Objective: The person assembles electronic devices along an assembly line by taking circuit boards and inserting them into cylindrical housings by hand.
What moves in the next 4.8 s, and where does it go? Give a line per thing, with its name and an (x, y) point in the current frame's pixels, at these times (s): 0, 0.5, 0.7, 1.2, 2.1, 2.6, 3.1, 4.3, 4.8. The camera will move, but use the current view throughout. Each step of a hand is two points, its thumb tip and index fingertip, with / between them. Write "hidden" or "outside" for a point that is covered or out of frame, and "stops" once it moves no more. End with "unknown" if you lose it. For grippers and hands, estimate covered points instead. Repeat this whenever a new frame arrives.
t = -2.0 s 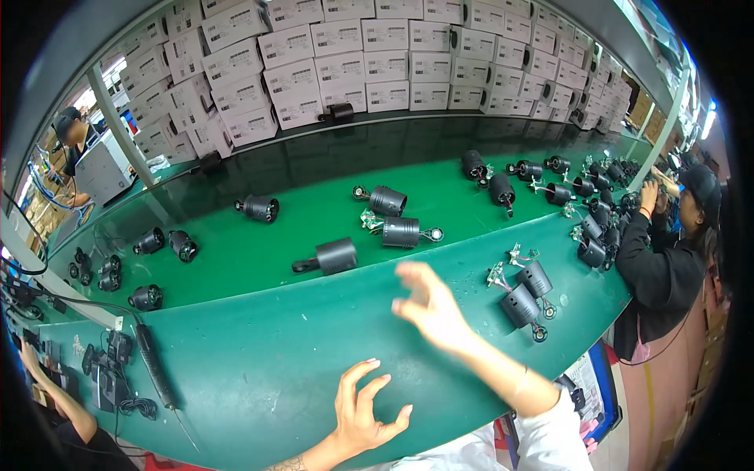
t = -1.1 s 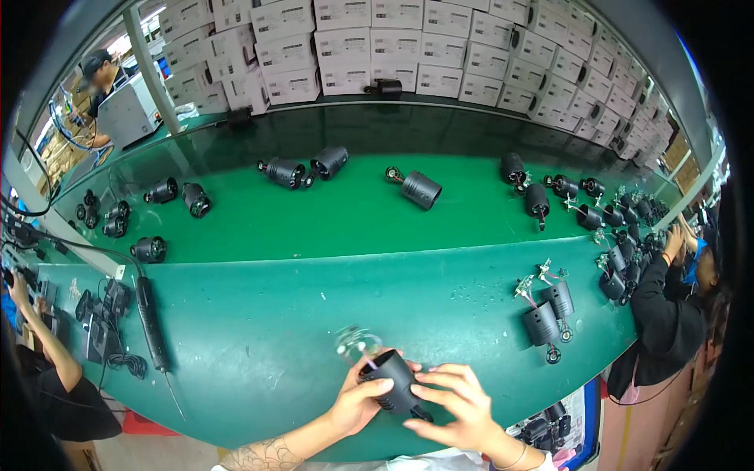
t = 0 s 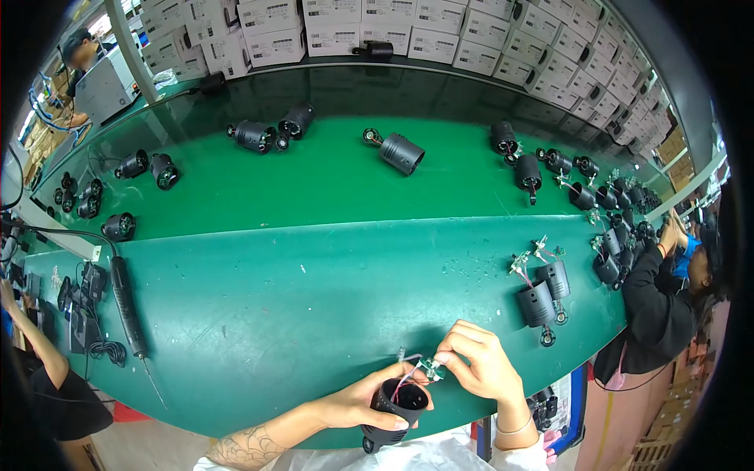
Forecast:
black cylindrical housing: (395, 410) (408, 434) (404, 432) (414, 418) (409, 407) (409, 414) (406, 415) (408, 415) (396, 412)
green circuit board with wires: (430, 369) (417, 382) (413, 379) (435, 368) (449, 382) (438, 381) (443, 381) (426, 392) (402, 417)
left hand: (402, 425)/(430, 389) (395, 457)/(439, 415) (382, 456)/(433, 420) (408, 445)/(433, 375) (414, 435)/(406, 348) (418, 429)/(420, 375) (418, 429)/(420, 379) (428, 411)/(427, 368) (416, 396)/(398, 360)
right hand: (436, 352)/(443, 357) (407, 372)/(426, 380) (401, 363)/(404, 371) (428, 373)/(436, 360) (433, 393)/(445, 386) (425, 389)/(438, 380) (431, 382)/(445, 373) (413, 397)/(430, 394) (402, 412)/(401, 414)

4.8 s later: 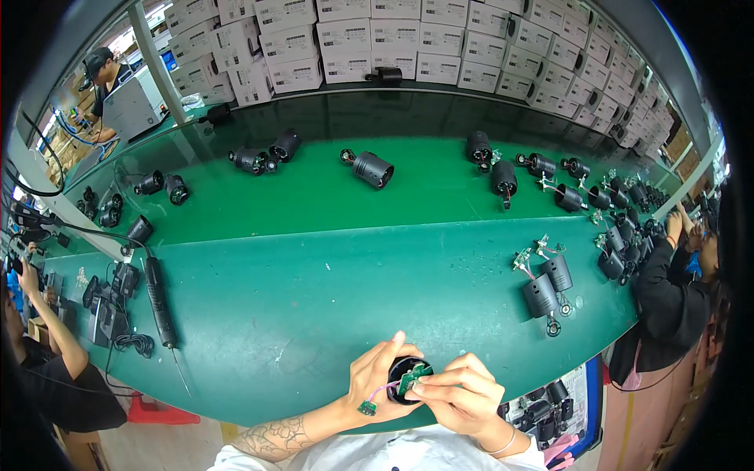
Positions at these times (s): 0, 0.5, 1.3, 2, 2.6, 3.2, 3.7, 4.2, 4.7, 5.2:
black cylindrical housing: (409, 379) (401, 387) (401, 372) (401, 380) (404, 379) (393, 373) (390, 371) (371, 348) (398, 360) (395, 371)
green circuit board with wires: (413, 379) (401, 385) (407, 396) (399, 375) (401, 376) (393, 372) (389, 372) (369, 345) (395, 358) (396, 369)
left hand: (428, 377)/(410, 335) (421, 378)/(406, 353) (418, 370)/(409, 343) (415, 373)/(408, 346) (415, 375)/(411, 350) (410, 372)/(376, 331) (408, 371)/(364, 325) (404, 355)/(346, 316) (405, 354)/(397, 332) (411, 365)/(401, 342)
right hand: (415, 389)/(414, 388) (403, 393)/(399, 388) (412, 410)/(410, 397) (399, 381)/(398, 378) (399, 382)/(399, 376) (391, 377)/(394, 347) (381, 387)/(380, 350) (384, 401)/(396, 380) (416, 374)/(424, 366) (399, 380)/(402, 367)

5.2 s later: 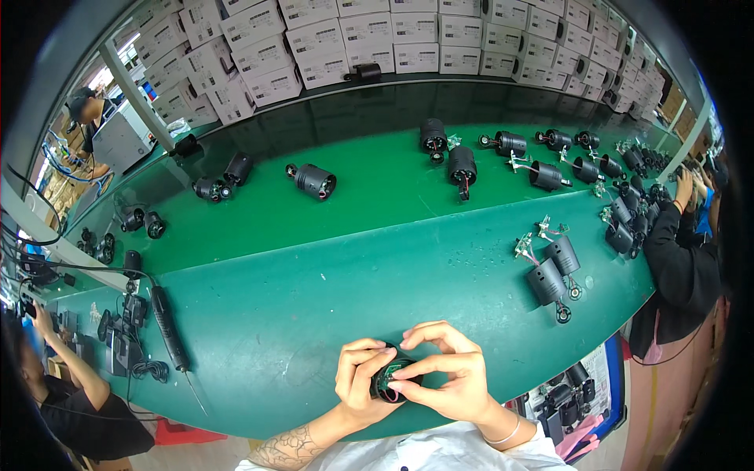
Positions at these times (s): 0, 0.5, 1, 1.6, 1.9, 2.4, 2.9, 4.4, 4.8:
black cylindrical housing: (395, 376) (399, 375) (390, 373) (390, 371) (396, 367) (400, 361) (403, 360) (300, 165) (300, 165)
black cylindrical housing: (462, 166) (462, 166) (462, 166) (462, 166) (462, 166) (462, 166) (462, 166) (433, 169) (446, 144)
green circuit board with wires: (454, 141) (454, 141) (454, 141) (454, 141) (454, 141) (454, 141) (454, 141) (440, 146) (428, 174)
left hand: (412, 367)/(397, 347) (405, 367)/(387, 355) (405, 366)/(382, 354) (407, 364)/(384, 353) (408, 369)/(390, 358) (408, 365)/(390, 349) (416, 368)/(396, 338) (426, 379)/(407, 336) (419, 365)/(409, 320)
right hand: (399, 385)/(399, 373) (383, 394)/(381, 384) (378, 385)/(377, 378) (379, 388)/(381, 381) (382, 388)/(397, 355) (376, 386)/(403, 341) (386, 389)/(408, 340) (418, 197)/(419, 188) (458, 142)/(448, 146)

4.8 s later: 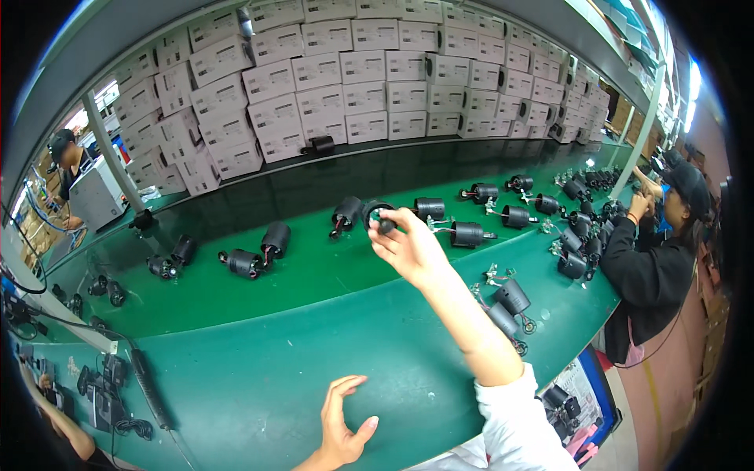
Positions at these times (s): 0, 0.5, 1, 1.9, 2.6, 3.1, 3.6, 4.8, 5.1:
black cylindrical housing: (378, 217) (332, 398) (342, 431) (329, 419) (358, 431) (374, 415) (368, 411) (368, 405) (363, 401)
green circuit board with wires: (358, 252) (311, 347) (314, 381) (357, 384) (359, 398) (371, 369) (370, 371) (373, 370) (369, 376)
left hand: (376, 415)/(362, 376) (359, 419)/(376, 387) (363, 460)/(393, 438) (346, 458)/(390, 442) outside/(417, 454) (407, 450)/(399, 406) (408, 442)/(386, 390) (406, 436)/(380, 383) (405, 430)/(371, 377)
right hand: (391, 213)/(383, 217) (396, 449)/(387, 441) (416, 378)/(402, 365) (397, 384)/(402, 387) (374, 408)/(375, 418) (402, 395)/(407, 384) (402, 399)/(404, 393) (401, 400)/(404, 395) (398, 408)/(400, 403)

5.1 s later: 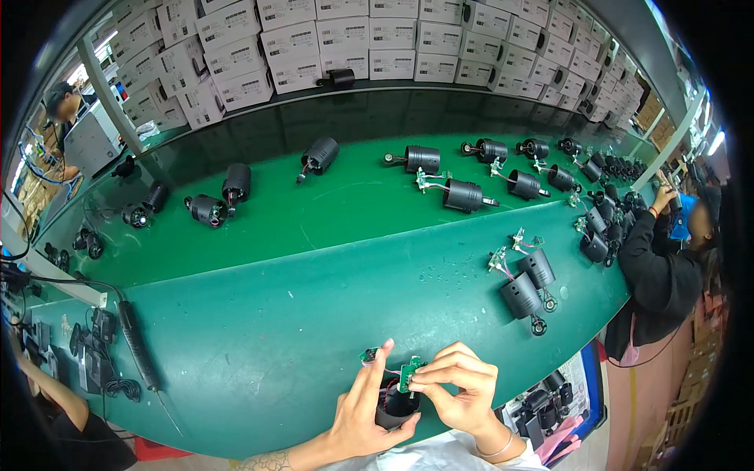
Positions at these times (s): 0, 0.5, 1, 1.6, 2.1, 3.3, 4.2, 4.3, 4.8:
black cylindrical housing: (397, 404) (391, 399) (383, 399) (374, 401) (376, 407) stops
green circuit board with wires: (411, 374) (437, 370) (435, 357) (388, 394) (377, 404) stops
left hand: (415, 409)/(387, 347) (413, 420)/(379, 360) (408, 425)/(400, 365) (405, 411)/(392, 368) (399, 410)/(388, 369) (396, 417)/(395, 362) (391, 423)/(392, 366) stops
right hand: (412, 385)/(416, 380) (433, 379)/(444, 374) (430, 368)/(442, 365) (394, 403)/(390, 405) (386, 411)/(375, 414) (385, 408)/(377, 413) (389, 413)/(377, 414) (392, 414)/(379, 414) (386, 412)/(379, 413)

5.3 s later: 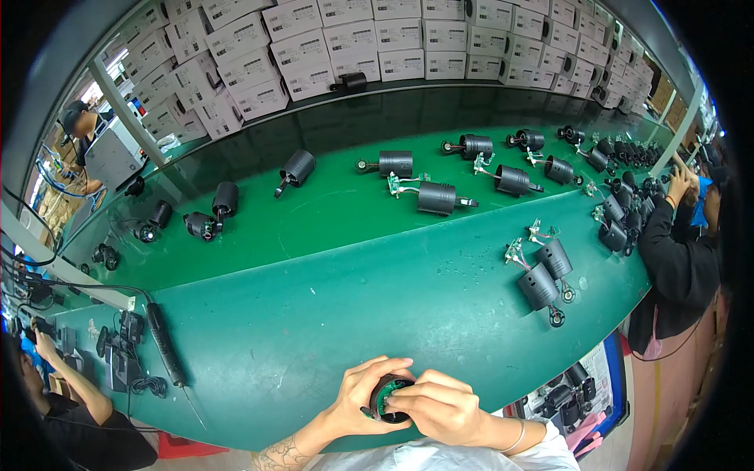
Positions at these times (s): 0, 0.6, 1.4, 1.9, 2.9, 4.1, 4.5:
black cylindrical housing: (392, 398) (394, 402) (397, 401) (396, 404) (409, 424) (398, 399) (402, 396)
green circuit board with wires: (391, 396) (395, 404) (401, 403) (396, 414) hidden (399, 396) (404, 394)
left hand: (412, 409)/(411, 360) (417, 409)/(409, 359) (421, 418)/(408, 347) (414, 402)/(403, 363) (412, 426)/(405, 428) (423, 409)/(376, 366) (428, 405)/(382, 363)
right hand: (404, 401)/(391, 404) (410, 404)/(399, 403) (406, 408)/(402, 404) (410, 409)/(408, 410) (436, 432)/(421, 439) (398, 404)/(389, 379) (407, 403)/(398, 378)

